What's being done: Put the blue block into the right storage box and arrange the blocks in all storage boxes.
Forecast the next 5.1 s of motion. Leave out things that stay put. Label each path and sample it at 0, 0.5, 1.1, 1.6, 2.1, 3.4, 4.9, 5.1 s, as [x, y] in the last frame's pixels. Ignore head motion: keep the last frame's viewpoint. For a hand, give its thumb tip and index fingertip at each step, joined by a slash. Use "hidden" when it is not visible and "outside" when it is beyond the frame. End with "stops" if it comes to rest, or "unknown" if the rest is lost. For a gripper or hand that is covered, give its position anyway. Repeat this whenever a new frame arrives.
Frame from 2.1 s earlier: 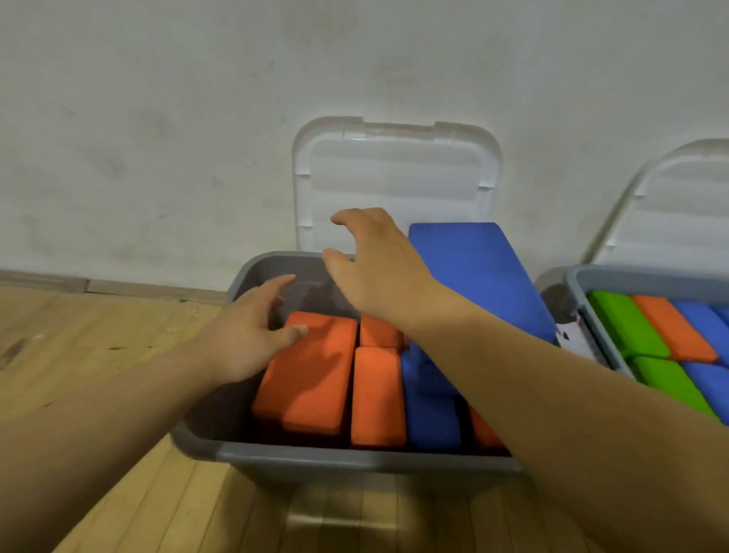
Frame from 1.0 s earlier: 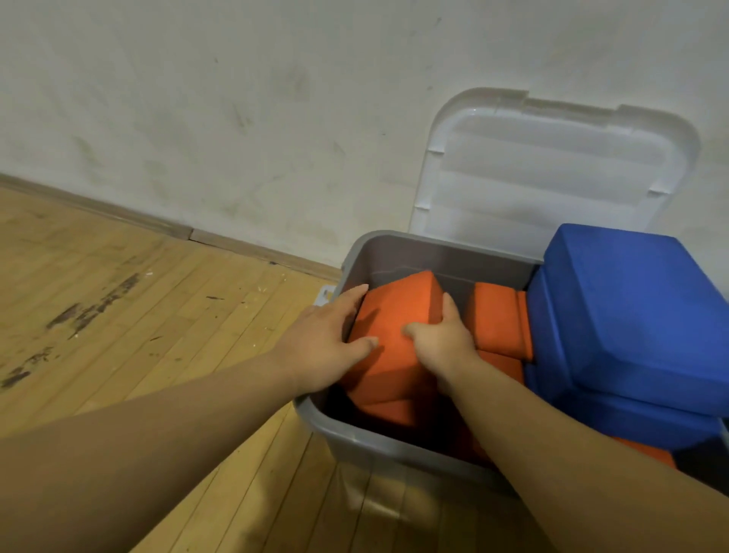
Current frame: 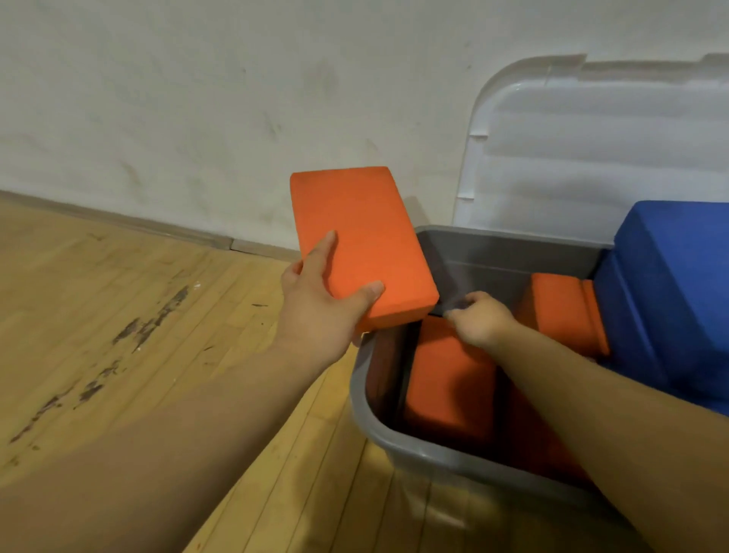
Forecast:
orange foam block: [362, 245] [361, 247] [367, 250] [385, 249] [408, 268] [468, 364] [501, 392] [501, 392]
orange foam block: [451, 382] [451, 383] [445, 379] [511, 381] [513, 403] stops
blue foam block: [683, 285] [683, 285] [683, 285] [683, 285] [683, 285] [683, 285] [703, 262] [644, 249]
left hand: [372, 284]/[326, 231] [376, 276]/[331, 228] [379, 273]/[333, 224] [397, 275]/[346, 222] [409, 285]/[371, 225] [444, 296]/[431, 265] outside/[722, 224] outside/[657, 185]
right hand: [444, 314]/[460, 303] [433, 360]/[468, 313] [444, 362]/[437, 300] [482, 350]/[501, 289] [500, 420]/[500, 345] [490, 358]/[479, 299] outside outside/[728, 218]

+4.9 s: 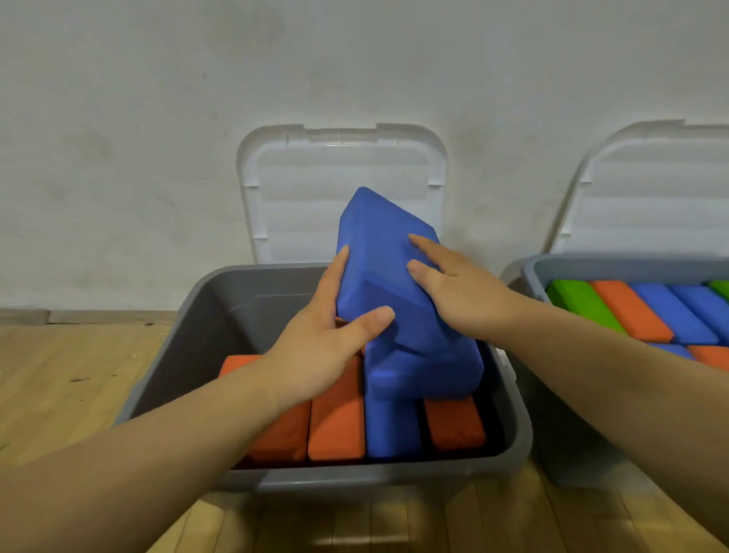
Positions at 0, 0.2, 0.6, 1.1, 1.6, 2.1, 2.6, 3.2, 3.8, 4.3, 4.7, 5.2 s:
blue foam block: [387, 268] [343, 265] [283, 259] [274, 294] [281, 290] [296, 312] [287, 320] stops
blue foam block: [424, 367] [424, 367] [424, 367] [424, 367] [424, 367] [424, 367] [406, 323] [262, 223] [195, 284] [204, 286] [222, 286] [243, 312]
left hand: [391, 314]/[347, 243] [347, 282]/[296, 223] [262, 262]/[201, 204] [280, 259]/[262, 209] [294, 263]/[282, 220] [318, 306]/[301, 290] [369, 348]/[363, 335] [281, 239]/[203, 193] [227, 247]/[197, 201] [239, 281]/[216, 200] [254, 266]/[226, 223] [270, 312]/[253, 281]
right hand: [408, 263]/[410, 235] [374, 270]/[372, 237] [364, 311]/[377, 266] [367, 319]/[382, 283] [366, 320]/[382, 282] [363, 317]/[381, 279] [417, 291]/[417, 267] [338, 311]/[364, 271] [322, 368]/[336, 322] stops

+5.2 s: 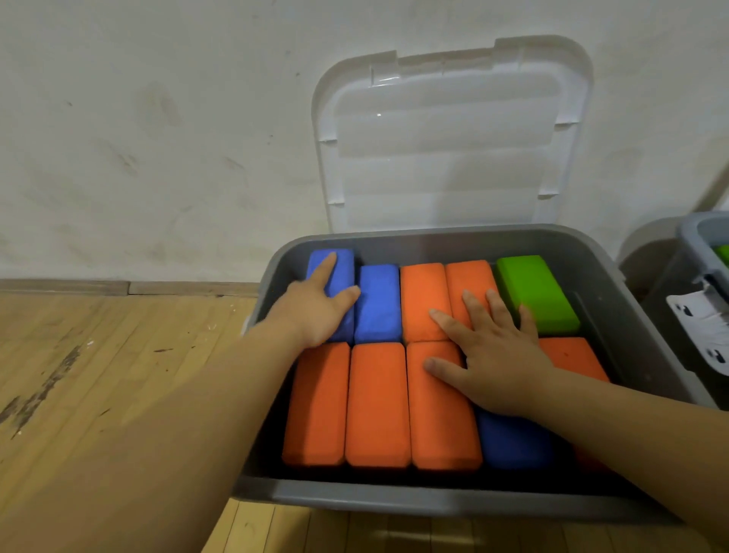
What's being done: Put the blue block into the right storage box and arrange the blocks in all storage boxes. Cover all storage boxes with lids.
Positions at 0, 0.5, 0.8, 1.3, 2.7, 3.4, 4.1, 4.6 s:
white plastic box lid: [448, 139] [448, 139] [448, 139] [443, 140] [405, 160] [386, 285] [355, 400] [437, 383]
left hand: [357, 290]/[333, 253] [362, 299]/[334, 272] [435, 322]/[410, 279] [429, 315]/[408, 281] [388, 96]/[351, 97] [158, 305]/[112, 255] [184, 378]/[185, 307] [249, 344]/[248, 310]
right hand: [428, 359]/[435, 304] [429, 362]/[435, 306] [489, 253]/[501, 219] [533, 99]/[575, 37] [493, 132]/[486, 69] [58, 451]/[85, 287] [256, 334]/[260, 260] [323, 352]/[336, 296]

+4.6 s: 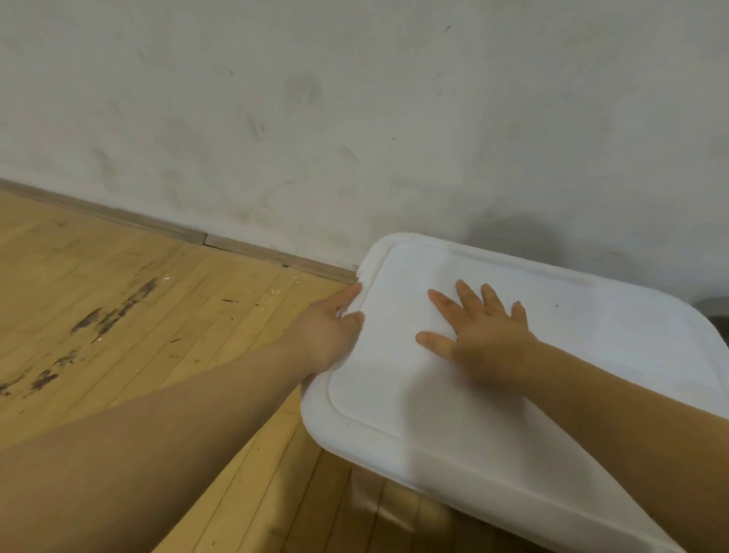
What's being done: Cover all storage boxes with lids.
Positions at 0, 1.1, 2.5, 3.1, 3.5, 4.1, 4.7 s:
white plastic box lid: [518, 382] [526, 388] [462, 339] stops
left hand: [360, 309]/[357, 282] [369, 303]/[369, 264] [607, 376]/[584, 324] [607, 376]/[582, 325] [604, 373]/[582, 324] [606, 356]/[576, 314] outside
right hand: [420, 332]/[433, 288] [433, 337]/[445, 295] [675, 364]/[722, 354] [679, 378]/[711, 341] [683, 376]/[699, 329] [676, 368]/[696, 328] outside

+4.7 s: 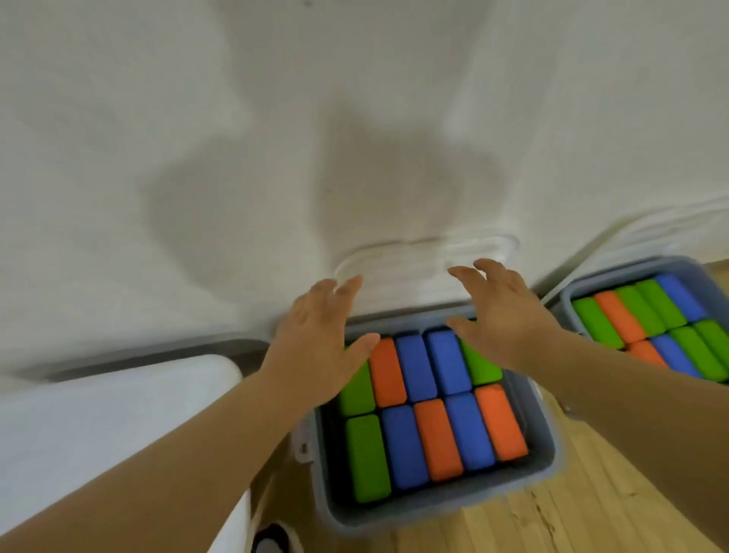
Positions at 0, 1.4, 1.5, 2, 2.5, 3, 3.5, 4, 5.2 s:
white plastic box lid: [416, 271] [394, 346] [387, 353] [334, 437] [376, 436] [420, 413] [423, 405] [432, 403] [432, 403]
left hand: [374, 330]/[356, 271] [334, 351]/[280, 352] [320, 365]/[260, 367] [175, 453]/[132, 395] [223, 438]/[190, 399] [309, 412]/[285, 383] [328, 461]/[266, 439] [331, 489]/[299, 437] [490, 407]/[488, 348]
right hand: [450, 313]/[456, 262] [414, 359]/[388, 329] [396, 363]/[371, 347] [230, 352]/[195, 323] [279, 355]/[253, 345] [346, 377]/[335, 348] [362, 456]/[346, 389] [363, 456]/[346, 390] [516, 399]/[530, 371]

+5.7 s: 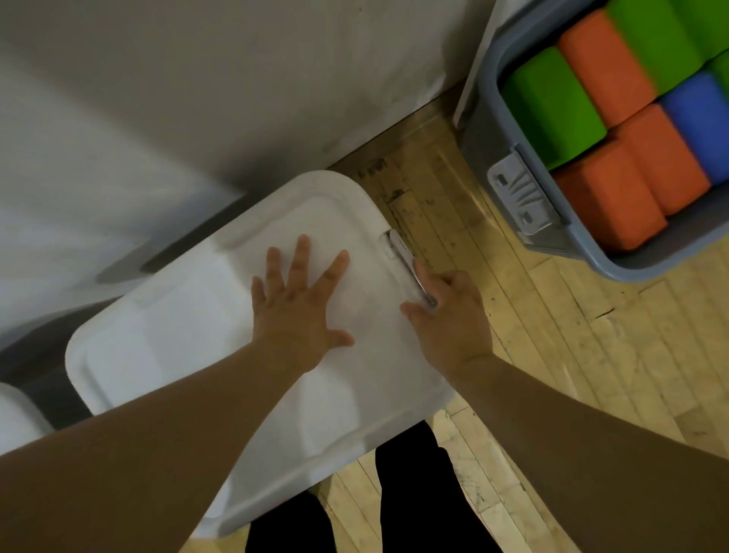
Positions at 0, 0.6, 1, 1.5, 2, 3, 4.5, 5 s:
white plastic box lid: [484, 51] [484, 51] [484, 51] [484, 51] outside [580, 90] outside [669, 92]
left hand: [359, 332]/[339, 245] [346, 335]/[321, 237] outside outside outside [456, 124]/[327, 178] [530, 138]/[478, 113] [531, 133]/[486, 119]
right hand: [405, 299]/[422, 256] [407, 308]/[425, 247] outside outside outside outside [603, 16]/[568, 5] outside

